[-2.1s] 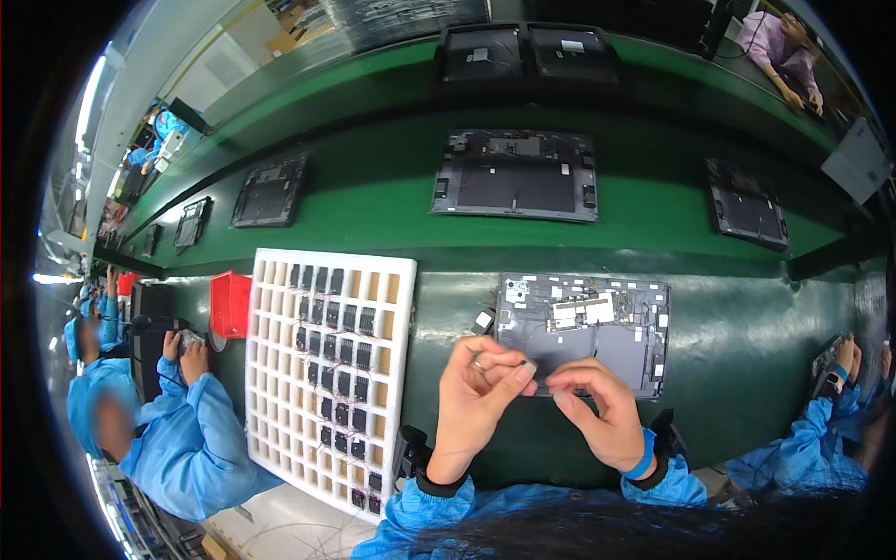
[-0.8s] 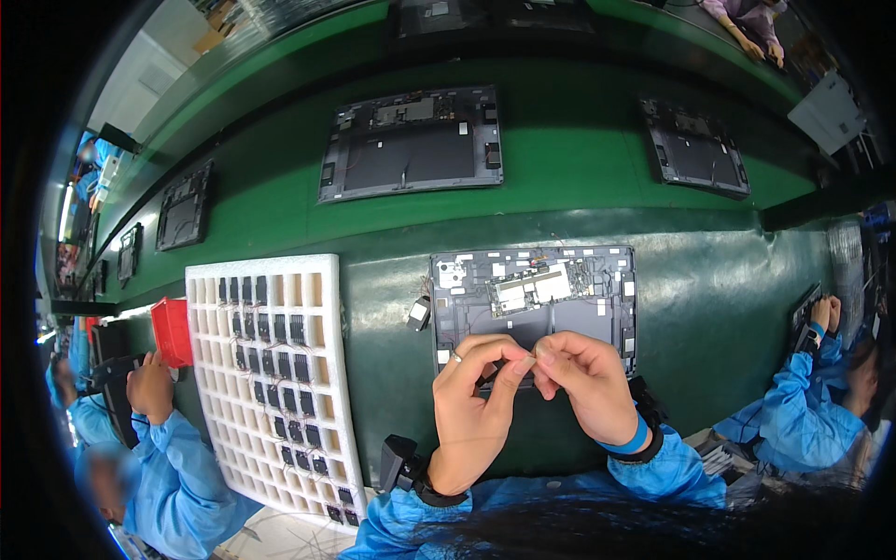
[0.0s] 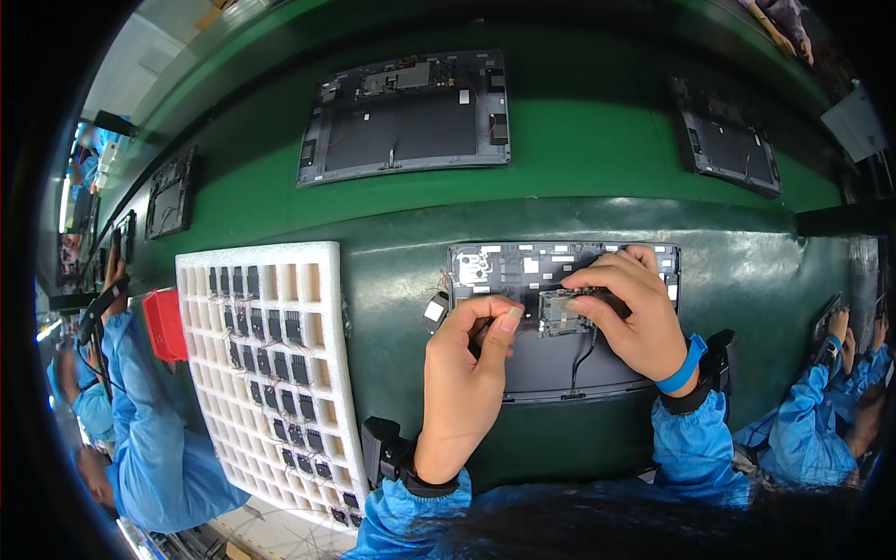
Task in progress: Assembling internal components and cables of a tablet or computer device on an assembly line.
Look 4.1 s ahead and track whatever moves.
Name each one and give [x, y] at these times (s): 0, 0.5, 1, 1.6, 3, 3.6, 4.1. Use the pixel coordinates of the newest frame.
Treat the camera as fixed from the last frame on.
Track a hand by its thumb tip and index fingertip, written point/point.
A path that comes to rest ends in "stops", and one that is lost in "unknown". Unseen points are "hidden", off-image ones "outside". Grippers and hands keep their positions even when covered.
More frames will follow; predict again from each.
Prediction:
small black wired speaker: [480, 336] [491, 338] [495, 335] [498, 333] stops

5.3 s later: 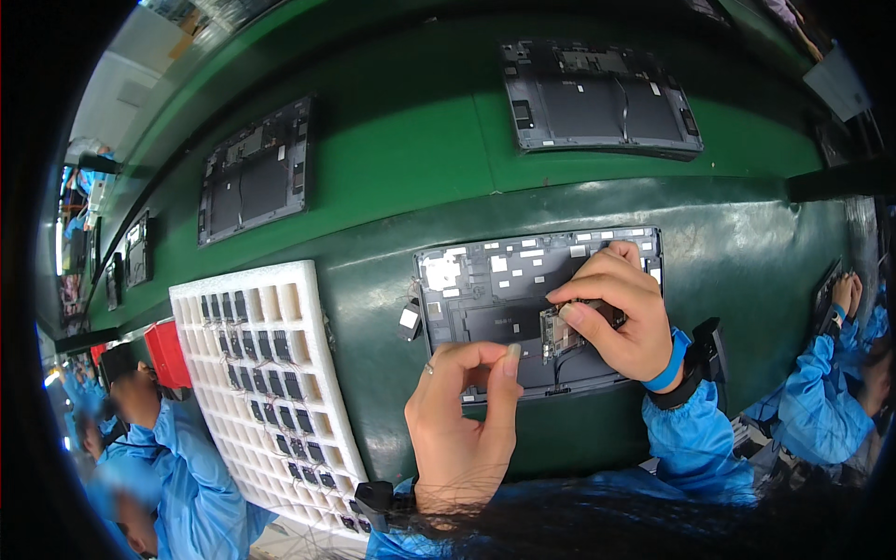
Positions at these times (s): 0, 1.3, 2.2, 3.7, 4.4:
circuit board: [577, 325] [599, 328] [608, 329] [635, 306] [636, 328]
left hand: [502, 357]/[497, 354] [551, 352]/[528, 330] [563, 360]/[537, 324] [626, 361]/[625, 348] [590, 344]/[583, 340]
right hand: [565, 316]/[559, 300] [589, 321]/[592, 301] [596, 322]/[597, 302] [633, 351]/[642, 345] [620, 358]/[630, 302]

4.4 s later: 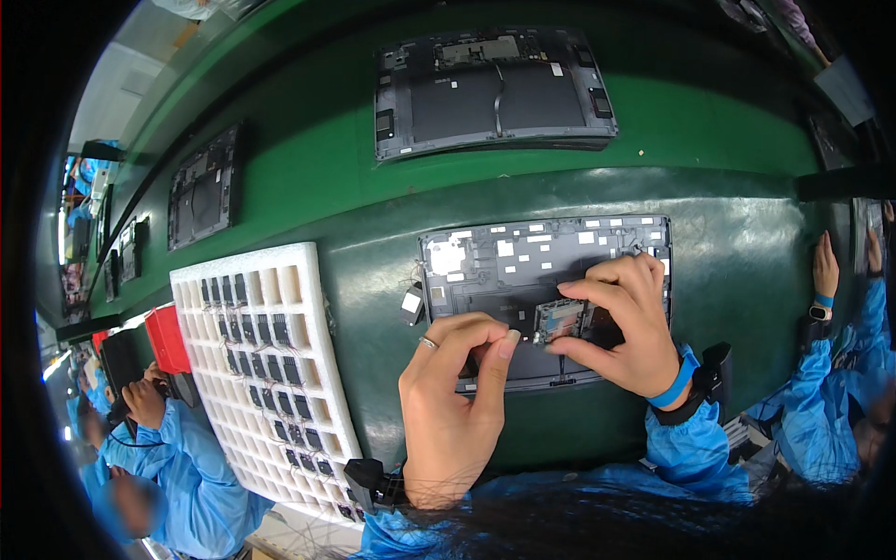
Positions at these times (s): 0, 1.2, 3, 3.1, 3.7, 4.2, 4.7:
circuit board: [574, 321] [592, 321] [605, 316] [605, 315] [605, 312] [607, 309] [610, 305]
small black wired speaker: hidden [511, 373] [542, 369] [543, 367] [550, 362] [556, 358] [568, 352]
left hand: [507, 338]/[499, 332] [549, 344]/[537, 347] [578, 340]/[568, 340] [579, 339]/[569, 339] [584, 334]/[575, 334] [589, 332]/[581, 332] [595, 326]/[587, 327]
right hand: [558, 352]/[565, 291] [574, 357]/[585, 289] [593, 348]/[610, 288] [594, 347]/[611, 287] [597, 347]/[612, 285] [601, 341]/[615, 281] [609, 337]/[621, 278]

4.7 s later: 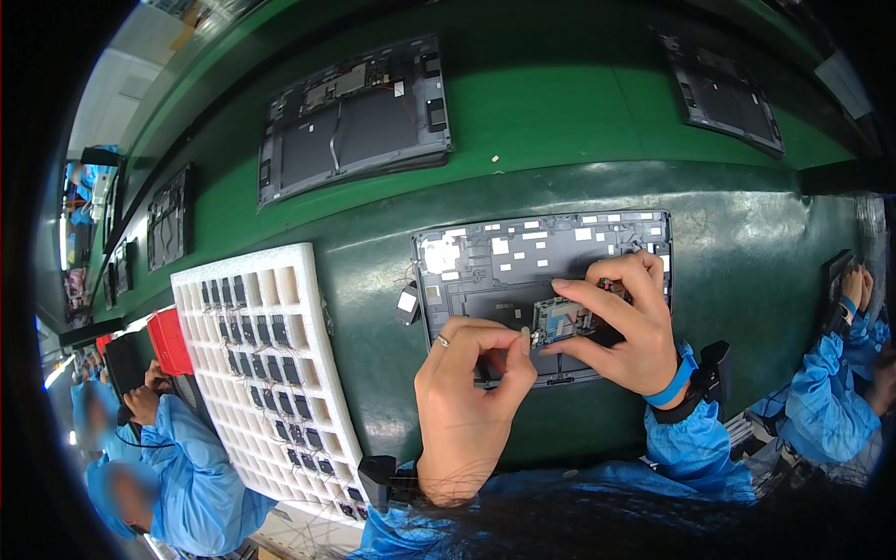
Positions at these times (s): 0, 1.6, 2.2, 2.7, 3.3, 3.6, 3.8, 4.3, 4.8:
circuit board: [574, 318] [612, 262] [612, 262] [612, 262] [629, 298] [657, 313] [657, 319] [644, 320] [639, 321]
grey tablet chassis: [354, 122] [360, 105] [785, 272] [801, 287] stops
small black wired speaker: [486, 368] hidden hidden [509, 372] hidden hidden hidden hidden hidden
left hand: [523, 342]/[510, 342] [249, 182]/[249, 182] [525, 298]/[516, 290] [512, 302]/[514, 295] [556, 328]/[549, 324] [570, 341]/[570, 337] [594, 353]/[598, 349] [593, 353]/[601, 347] [591, 349]/[599, 342]
right hand: [556, 355]/[559, 288] [372, 129]/[397, 112] [808, 358]/[814, 336] [701, 347]/[737, 278] [655, 327]/[658, 280] [665, 326]/[669, 295] [669, 326]/[669, 293] [659, 322]/[664, 289] [657, 321]/[663, 290]

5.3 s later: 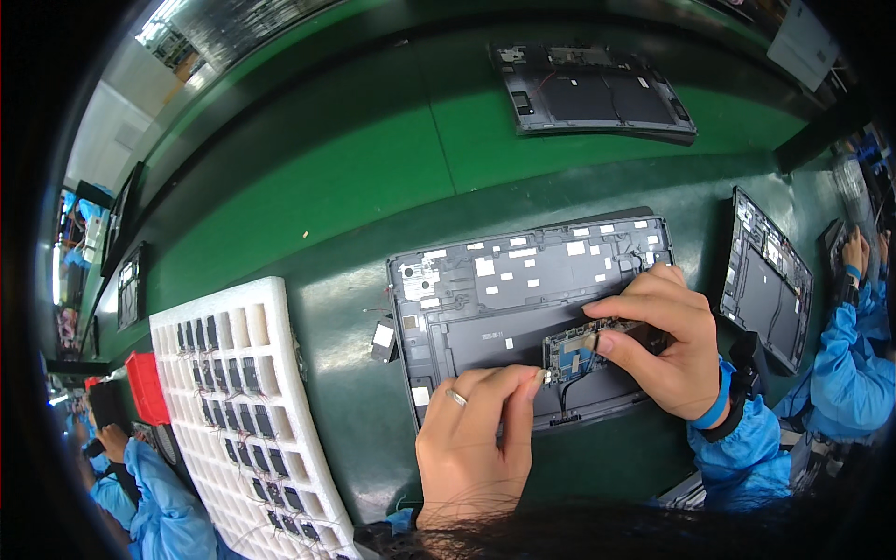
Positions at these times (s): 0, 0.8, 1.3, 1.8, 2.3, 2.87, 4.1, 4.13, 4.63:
circuit board: [587, 350] [569, 339] [535, 290] [575, 307] [569, 303] [564, 315] [563, 328] stops
small black wired speaker: hidden hidden [487, 362] [517, 418] stops
left hand: [526, 383]/[525, 368] [519, 366]/[520, 361] [465, 321]/[469, 279] [532, 341]/[522, 317] [521, 339]/[519, 313] [514, 345]/[519, 304] [519, 358]/[519, 318] [519, 358]/[519, 318] [505, 368]/[560, 333]
right hand: [595, 346]/[596, 310] [590, 340]/[595, 322] [592, 294]/[582, 271] [642, 316]/[650, 249] [649, 305]/[640, 252] [645, 313]/[628, 264] [641, 318]/[627, 273] [640, 317]/[627, 273] [645, 321]/[626, 282]

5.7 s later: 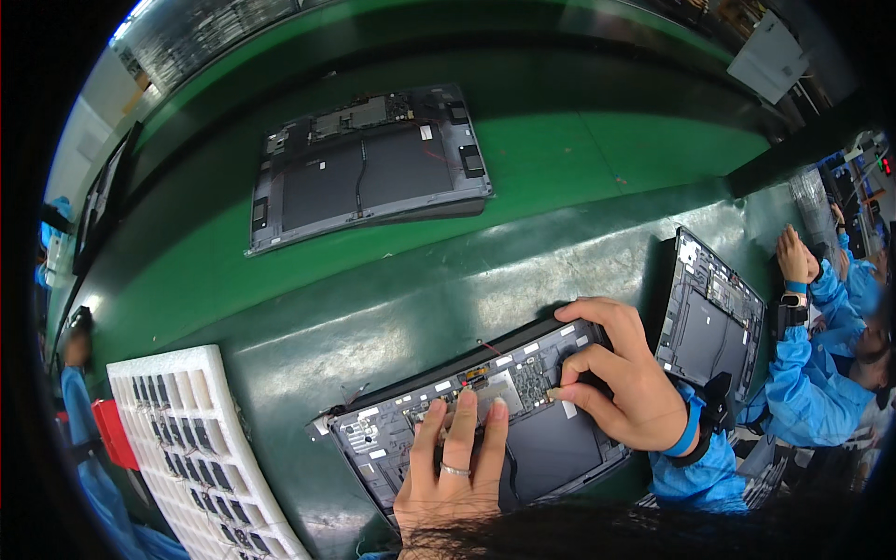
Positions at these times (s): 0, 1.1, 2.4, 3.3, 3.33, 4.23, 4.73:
grey tablet chassis: [483, 424] [488, 449] [306, 189] stops
circuit board: [490, 396] [273, 133] stops
grey tablet chassis: [367, 165] [361, 160] [473, 370] [488, 413] [489, 419] [472, 461] [472, 461]
left hand: [485, 446]/[501, 401] [293, 209]/[239, 222] [368, 481]/[329, 423] [280, 439]/[269, 425] [281, 444]/[269, 423] [395, 459]/[395, 443] [415, 458]/[414, 443]
right hand: [565, 394]/[577, 380] [588, 449]/[557, 424] [569, 211]/[572, 160] [581, 403]/[603, 339] [588, 405]/[612, 342] [448, 479]/[432, 455] [488, 429]/[472, 399]

